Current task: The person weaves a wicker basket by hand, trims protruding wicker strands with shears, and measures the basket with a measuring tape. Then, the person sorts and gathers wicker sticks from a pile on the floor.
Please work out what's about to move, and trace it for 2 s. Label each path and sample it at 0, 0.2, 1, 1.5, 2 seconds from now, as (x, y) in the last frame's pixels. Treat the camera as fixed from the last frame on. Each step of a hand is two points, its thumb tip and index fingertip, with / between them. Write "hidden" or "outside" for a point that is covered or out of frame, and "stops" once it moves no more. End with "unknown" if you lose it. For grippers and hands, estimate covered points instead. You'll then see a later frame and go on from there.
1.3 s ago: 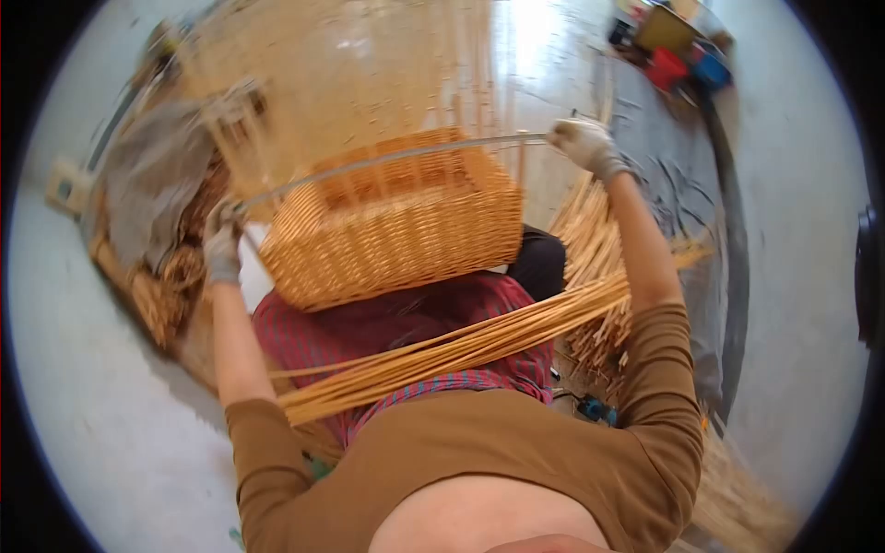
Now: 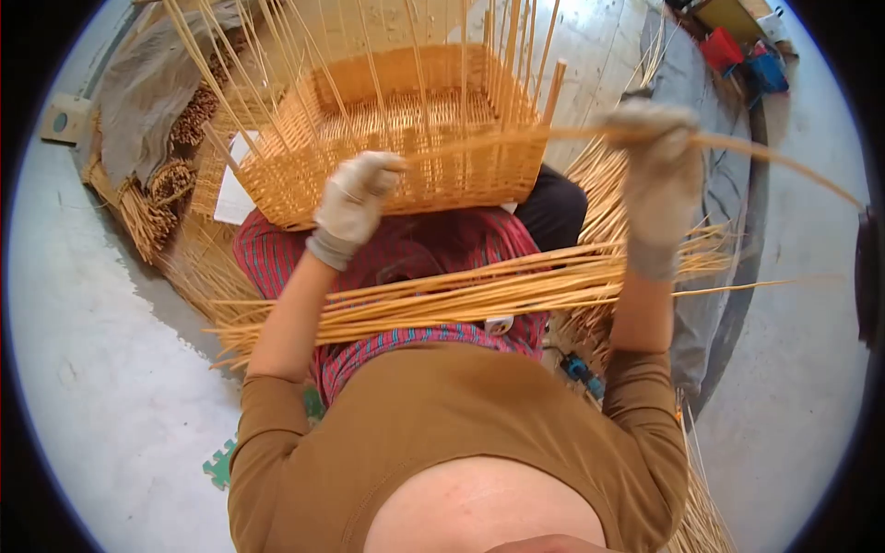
long wicker strand: (581, 133) (520, 164) (400, 221) (409, 223) (479, 193)
left hand: (399, 185)/(401, 170) (344, 218)/(345, 216) (300, 263)/(305, 252) (315, 316)/(314, 307) (410, 228)/(406, 217)
right hand: (643, 132)/(611, 126) (583, 157)/(563, 150) (464, 270)/(459, 263) (450, 263)/(442, 257) (465, 277)/(455, 241)

